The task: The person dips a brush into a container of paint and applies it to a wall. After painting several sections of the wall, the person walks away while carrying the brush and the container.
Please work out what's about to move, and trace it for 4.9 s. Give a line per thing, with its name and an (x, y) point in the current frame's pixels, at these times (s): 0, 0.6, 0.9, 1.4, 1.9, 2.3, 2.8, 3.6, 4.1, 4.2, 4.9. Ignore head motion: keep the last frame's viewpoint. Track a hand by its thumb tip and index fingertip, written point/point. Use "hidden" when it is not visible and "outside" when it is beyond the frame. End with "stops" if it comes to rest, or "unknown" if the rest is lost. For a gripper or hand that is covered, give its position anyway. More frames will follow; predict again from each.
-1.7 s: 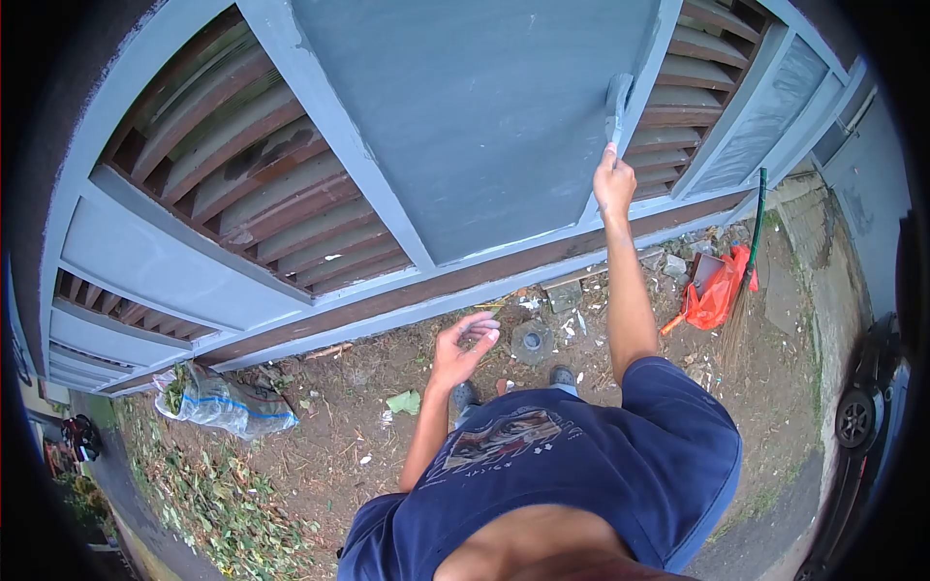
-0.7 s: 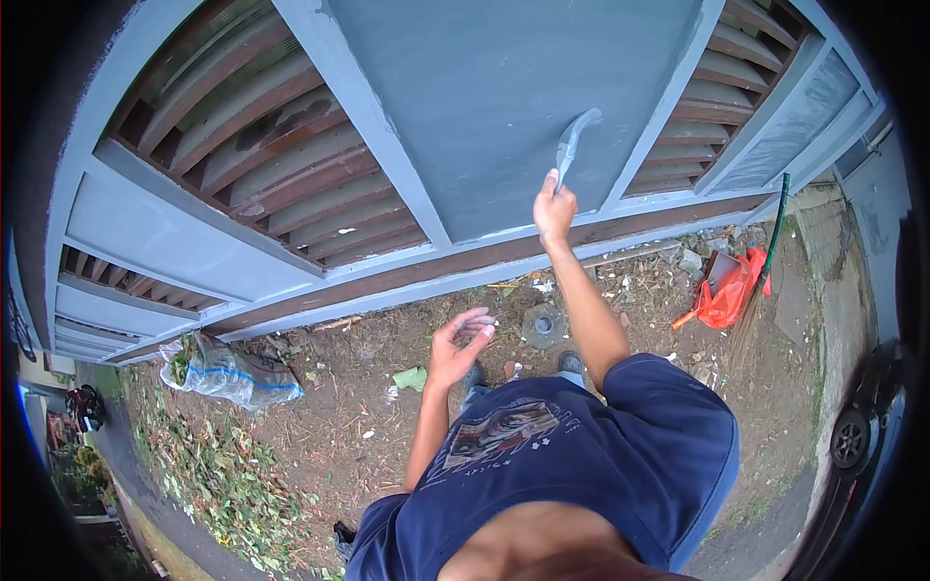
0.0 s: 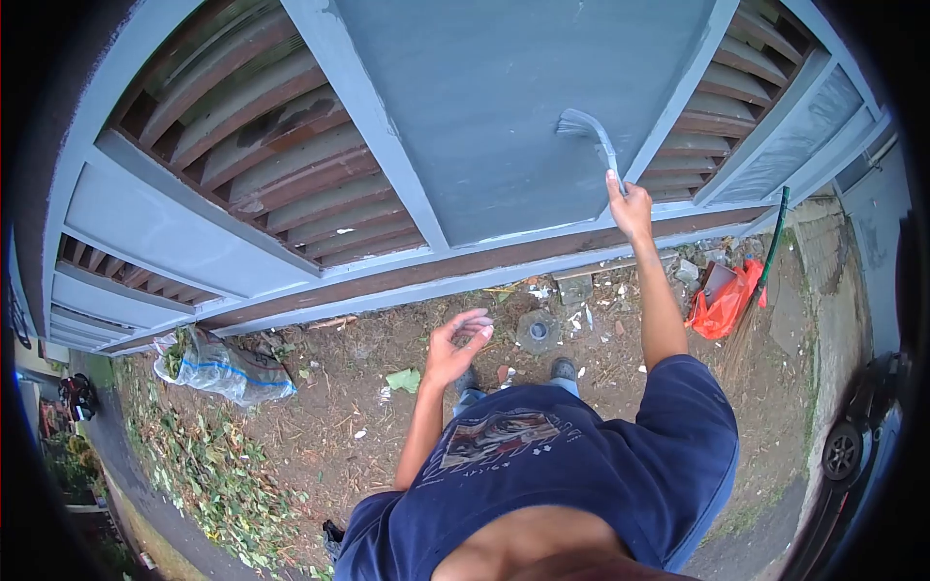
gray paintbrush: (604, 144) (448, 182) (534, 171) (566, 174) (569, 184) (531, 201) (572, 201) (557, 220) (491, 233) (465, 247) (536, 221)
left hand: (489, 333)/(484, 311) (481, 358)/(476, 337) (493, 359)/(489, 338) (488, 367)/(485, 349) (493, 363)/(490, 344) (489, 367)/(485, 351) (499, 373)/(496, 361) (499, 373)/(496, 362) (507, 371)/(504, 360) stops
right hand: (607, 174)/(617, 203) (461, 214)/(460, 235) (544, 199)/(554, 221) (558, 202)/(556, 223) (572, 208)/(577, 231) (528, 226)/(522, 242) (570, 229)/(573, 243) (563, 240)/(567, 256) (496, 257)/(497, 274) (480, 265)/(484, 281) (531, 242)/(525, 260)

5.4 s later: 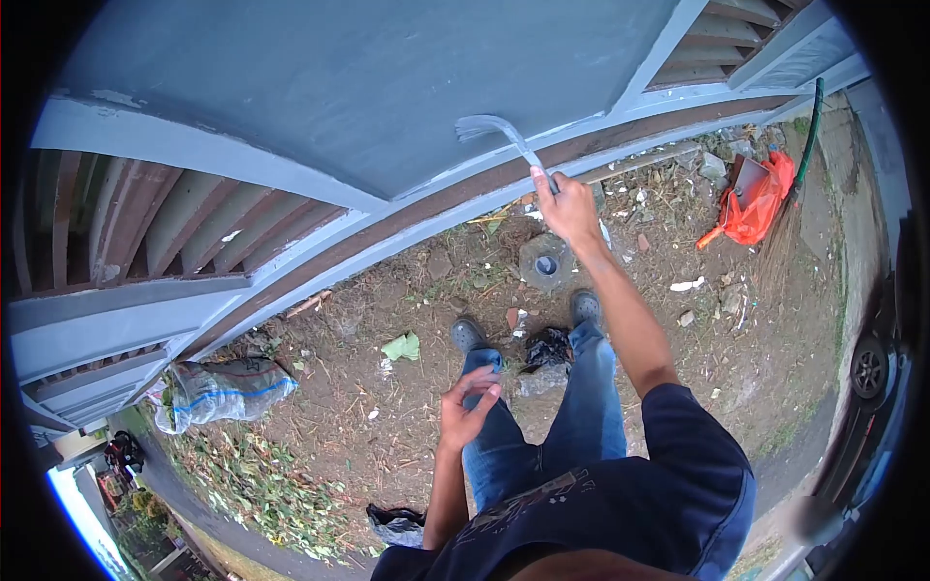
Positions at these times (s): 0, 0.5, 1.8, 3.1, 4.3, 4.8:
gray paintbrush: (519, 144) (503, 175) (471, 217) (440, 216) (418, 218) (484, 190)
left hand: (496, 389)/(489, 369) (492, 394)/(485, 375) (470, 389)/(463, 371) (504, 379)/(497, 363) (473, 383)/(464, 365) (482, 382)/(472, 366)
right hand: (535, 171)/(550, 198) (507, 203)/(514, 233) (489, 237)/(502, 236) (462, 233)/(479, 226) (438, 234)/(454, 234) (499, 212)/(517, 218)

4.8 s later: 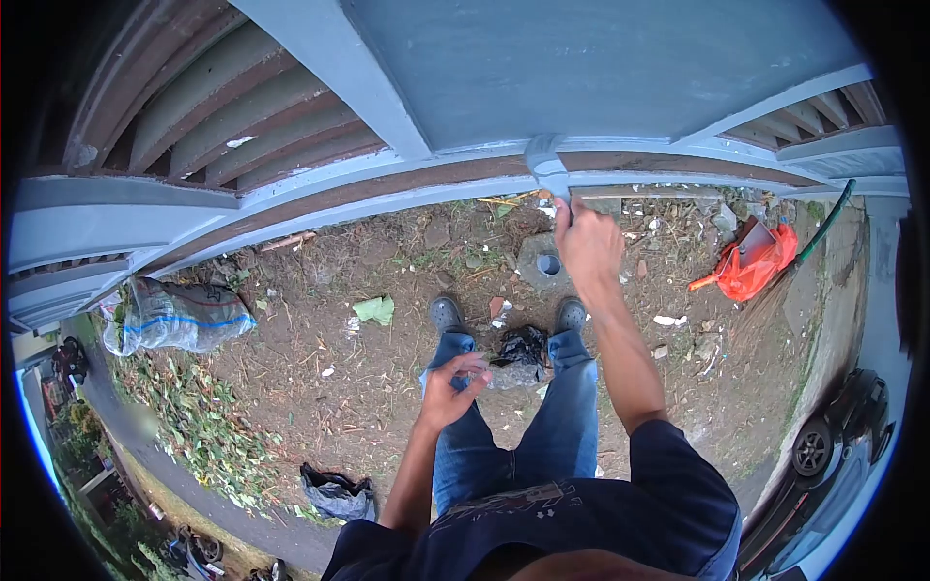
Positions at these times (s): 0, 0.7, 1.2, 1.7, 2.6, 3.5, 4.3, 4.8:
gray paintbrush: (552, 174) (596, 168) (631, 172) (693, 177) (722, 165) (751, 265) hidden hidden
left hand: (488, 376)/(479, 355) (483, 374)/(478, 354) (495, 370)/(488, 350) (494, 369)/(489, 350) (524, 380)/(516, 353) (674, 488)/(702, 441) (637, 510)/(667, 456) (598, 503)/(614, 448)
right hand: (564, 202)/(575, 214) (607, 194)/(617, 199) (632, 202)/(637, 216) (693, 201)/(700, 213) (720, 203)/(723, 212) (746, 311)/(718, 312) unknown

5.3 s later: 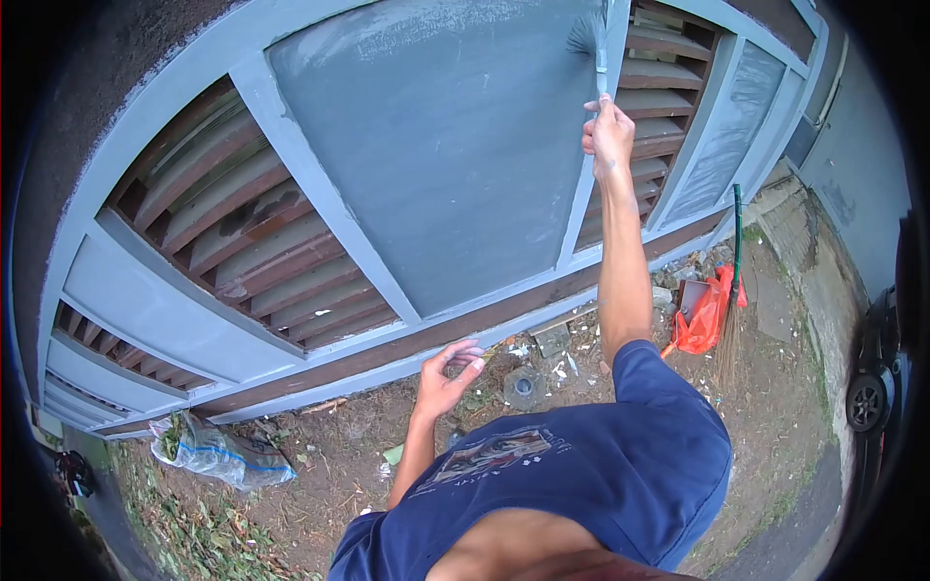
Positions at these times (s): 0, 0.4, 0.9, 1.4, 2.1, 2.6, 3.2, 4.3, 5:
gray paintbrush: (600, 61) (420, 181) (552, 376) (530, 383) (527, 384) (527, 384) (529, 384) (533, 383) (560, 201)
left hand: (479, 364)/(475, 342) (468, 373)/(463, 353) (487, 405)/(485, 394) (489, 428)/(486, 421) (484, 434)/(483, 426) (490, 433)/(487, 426) (492, 433)/(489, 424) (498, 430)/(494, 420) (495, 377)/(488, 359)
right hand: (602, 98)/(584, 111) (452, 208)/(444, 224) (555, 386)/(560, 391) (532, 391)/(539, 397) (526, 386)/(534, 391) (525, 388)/(531, 393) (530, 392)/(537, 397) (537, 396)/(541, 397) (589, 244)/(589, 225)

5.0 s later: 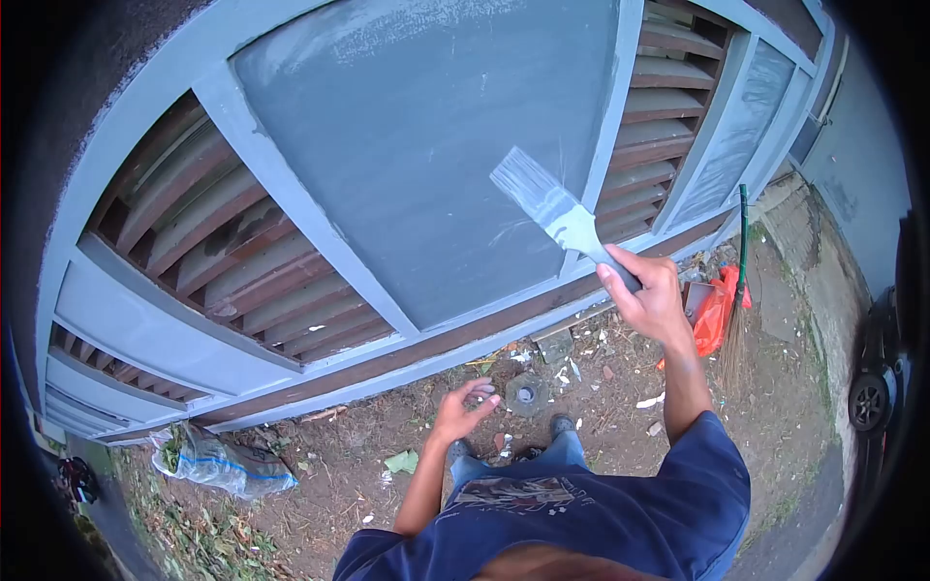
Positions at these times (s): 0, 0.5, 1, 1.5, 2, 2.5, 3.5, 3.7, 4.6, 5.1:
gray paintbrush: (570, 224) (496, 23) (492, 48) (381, 55) (488, 31) (392, 61) (552, 39) (613, 38) (645, 29) (559, 38)
left hand: (497, 402)/(489, 382) (506, 410)/(498, 389) (478, 409)/(470, 388) (463, 412)/(456, 392) (467, 406)/(461, 385) (465, 401)/(457, 380) (477, 394)/(470, 372) (478, 395)/(472, 374) (491, 391)/(485, 369) (494, 391)/(487, 370)
right hand: (602, 273)/(602, 251) (545, 60)/(552, 43) (508, 101)/(523, 104) (421, 102)/(444, 101) (500, 86)/(517, 90) (430, 110)/(445, 101) (575, 86)/(589, 77) (610, 80)/(622, 83) (650, 63)/(660, 66) (577, 79)/(590, 87)

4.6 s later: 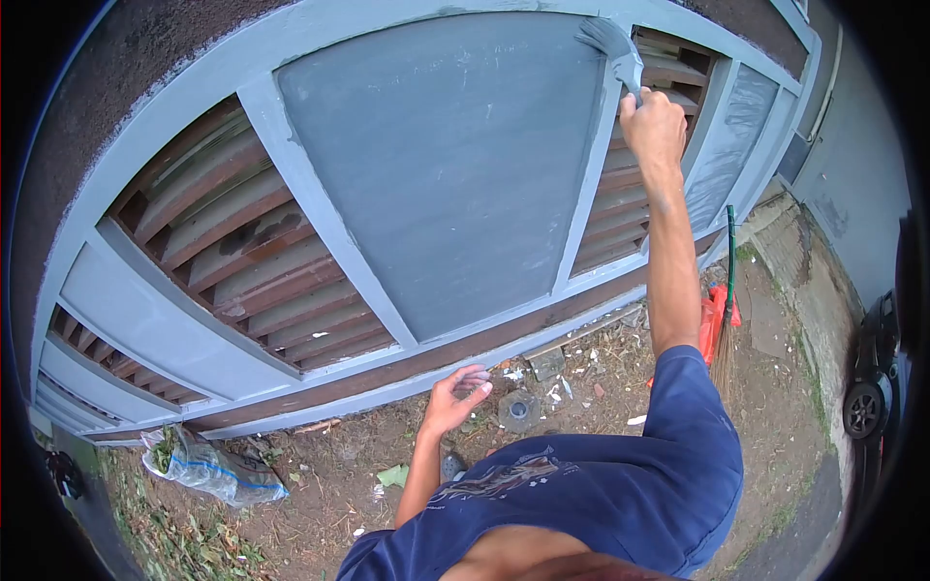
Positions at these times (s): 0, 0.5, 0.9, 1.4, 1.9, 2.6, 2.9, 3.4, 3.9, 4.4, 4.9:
gray paintbrush: (626, 65) (553, 76) (629, 75) (613, 62) (612, 89) (632, 79) (619, 75) (612, 81) (617, 76) (601, 73) (386, 95)
left hand: (488, 388)/(483, 369) (491, 389)/(485, 371) (502, 389)/(497, 370) (489, 385)/(482, 366) (493, 388)/(488, 370) (489, 397)/(484, 378) (486, 396)/(481, 377) (486, 395)/(479, 378) (487, 397)/(481, 379) (482, 402)/(476, 385) (451, 409)/(445, 392)
right hand: (630, 96)/(639, 97) (567, 111)/(578, 118) (631, 107)/(639, 115) (614, 98)/(623, 108) (618, 122)/(627, 131) (636, 115)/(643, 119) (621, 110)/(631, 116) (614, 117)/(625, 122) (620, 112)/(629, 117) (601, 109)/(610, 117) (406, 145)/(419, 146)

